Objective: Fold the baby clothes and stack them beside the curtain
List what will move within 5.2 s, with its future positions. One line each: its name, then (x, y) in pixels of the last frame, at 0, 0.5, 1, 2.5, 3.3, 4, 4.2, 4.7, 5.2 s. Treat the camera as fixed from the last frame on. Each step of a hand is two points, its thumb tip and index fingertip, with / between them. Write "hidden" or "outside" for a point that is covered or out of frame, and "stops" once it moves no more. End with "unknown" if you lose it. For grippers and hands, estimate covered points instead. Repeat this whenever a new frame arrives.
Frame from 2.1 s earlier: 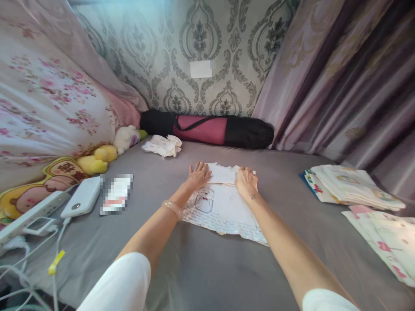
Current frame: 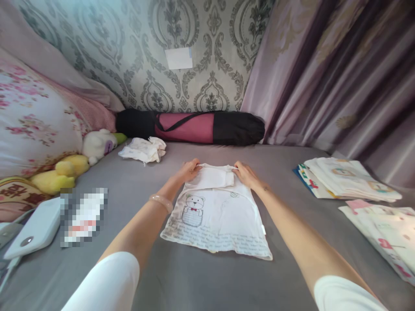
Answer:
white baby shirt with bear print: (217, 209) (218, 209) (217, 210) (217, 213) (216, 212) (219, 191) (219, 183) (219, 183) (216, 180)
left hand: (200, 167)/(200, 166) (207, 175)/(205, 165) (199, 184)/(197, 173) (152, 266)/(165, 246) (168, 232)/(183, 222) (180, 182)/(186, 179) (190, 166)/(191, 164) (193, 169)/(196, 165) (188, 175)/(189, 167)
right hand: (234, 170)/(233, 169) (218, 175)/(216, 164) (219, 186)/(218, 174) (279, 307)/(259, 277) (273, 246)/(253, 239) (259, 196)/(250, 193) (251, 174)/(246, 172) (246, 176)/(240, 168) (241, 177)/(235, 167)

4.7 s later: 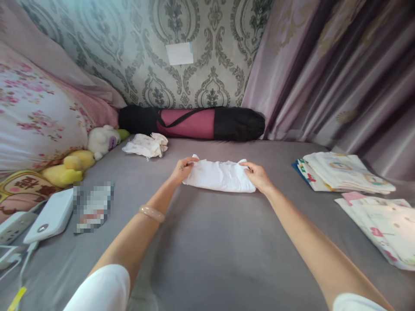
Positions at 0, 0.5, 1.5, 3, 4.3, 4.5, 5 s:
left hand: (194, 163)/(197, 160) (189, 169)/(190, 162) (102, 218)/(92, 211) (185, 176)/(188, 175) (207, 171)/(206, 163) (207, 171)/(205, 162) (196, 172)/(199, 164)
right hand: (245, 170)/(240, 162) (241, 171)/(235, 162) (214, 178)/(213, 169) (209, 163)/(208, 162) (218, 174)/(220, 164) (230, 174)/(231, 164) (240, 173)/(241, 165)

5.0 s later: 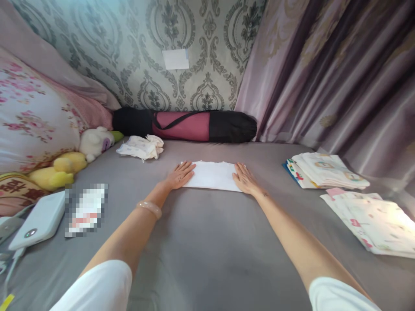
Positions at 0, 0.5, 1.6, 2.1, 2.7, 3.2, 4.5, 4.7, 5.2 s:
white baby shirt with bear print: (213, 175) (212, 176) (213, 176) (215, 177) (215, 175) (221, 201) (214, 197) (201, 198) (201, 196)
left hand: (192, 173)/(195, 166) (182, 165)/(180, 156) (195, 169)/(189, 160) (187, 171)/(179, 168) (188, 171)/(185, 172) (189, 193)/(185, 183) (210, 192)/(212, 180) (188, 184)/(193, 181) (195, 188)/(187, 193)
right hand: (234, 174)/(235, 165) (232, 172)/(233, 163) (230, 170)/(233, 162) (242, 171)/(244, 168) (237, 175)/(237, 173) (251, 203)/(250, 199) (216, 185)/(216, 171) (204, 189)/(205, 174) (206, 185)/(204, 178)

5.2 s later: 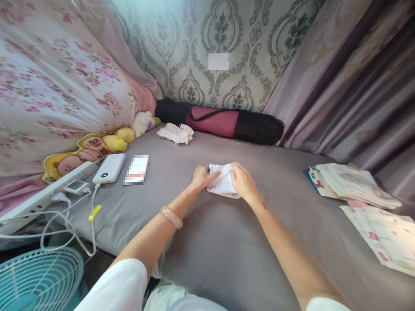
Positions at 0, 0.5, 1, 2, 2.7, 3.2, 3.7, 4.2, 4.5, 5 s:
white baby shirt with bear print: (223, 180) (222, 179) (222, 179) (225, 181) (224, 180) (225, 180) (225, 179) (244, 170) (240, 184) (239, 183)
left hand: (219, 172)/(211, 175) (216, 170)/(212, 171) (213, 170)/(211, 168) (233, 189)/(222, 172) (203, 167)/(204, 165) (199, 170)/(202, 166) (234, 174)/(233, 176) (242, 166)/(238, 165) (235, 178)/(232, 175) (215, 176)/(214, 169)
right hand: (230, 171)/(227, 166) (223, 178)/(228, 168) (222, 179)/(226, 170) (231, 162)/(229, 154) (215, 176)/(218, 166) (205, 180)/(207, 170) (243, 176)/(239, 182) (268, 154)/(256, 153) (278, 156)/(270, 155) (226, 171)/(231, 159)

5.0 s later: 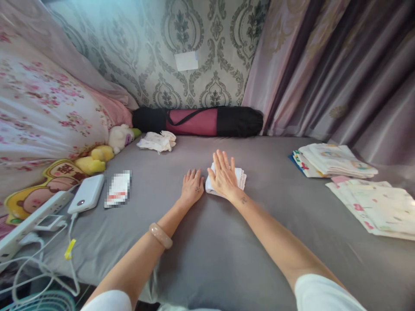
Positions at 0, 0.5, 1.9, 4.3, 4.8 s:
white baby shirt with bear print: (226, 181) (223, 181) (282, 171) (366, 150) (360, 146)
left hand: (202, 179)/(201, 171) (203, 177)/(204, 168) (231, 168)/(228, 156) unknown
right hand: (211, 172)/(214, 159) (218, 168)/(220, 157) (260, 171)/(248, 176) (364, 142)/(365, 137) (323, 153)/(331, 151)

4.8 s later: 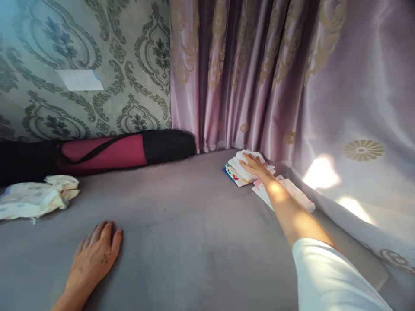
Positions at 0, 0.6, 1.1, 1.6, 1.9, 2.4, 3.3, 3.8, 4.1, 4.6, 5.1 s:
white baby top with blue trim and ties: (39, 197) (39, 197) (39, 197) (39, 197) (39, 197) (34, 194) (91, 216) (113, 224) (123, 220) (158, 192) (185, 197)
left hand: (118, 236)/(112, 226) (118, 234)/(114, 225) (120, 228)/(116, 222) (118, 222)/(115, 220) (80, 204)/(82, 198) (60, 194)/(61, 193) (104, 221)/(107, 212) (131, 229)/(136, 218) (125, 221)/(117, 218) (164, 229)/(161, 216) (154, 214)/(144, 204)
right hand: (240, 163)/(244, 160) (232, 164)/(233, 154) (175, 196)/(173, 189) (163, 199)/(165, 192) (164, 199)/(165, 192) (164, 199)/(165, 192) (162, 200)/(162, 195) (138, 230)/(134, 214) (143, 202)/(145, 199) (139, 165)/(147, 163) (157, 158)/(162, 159)

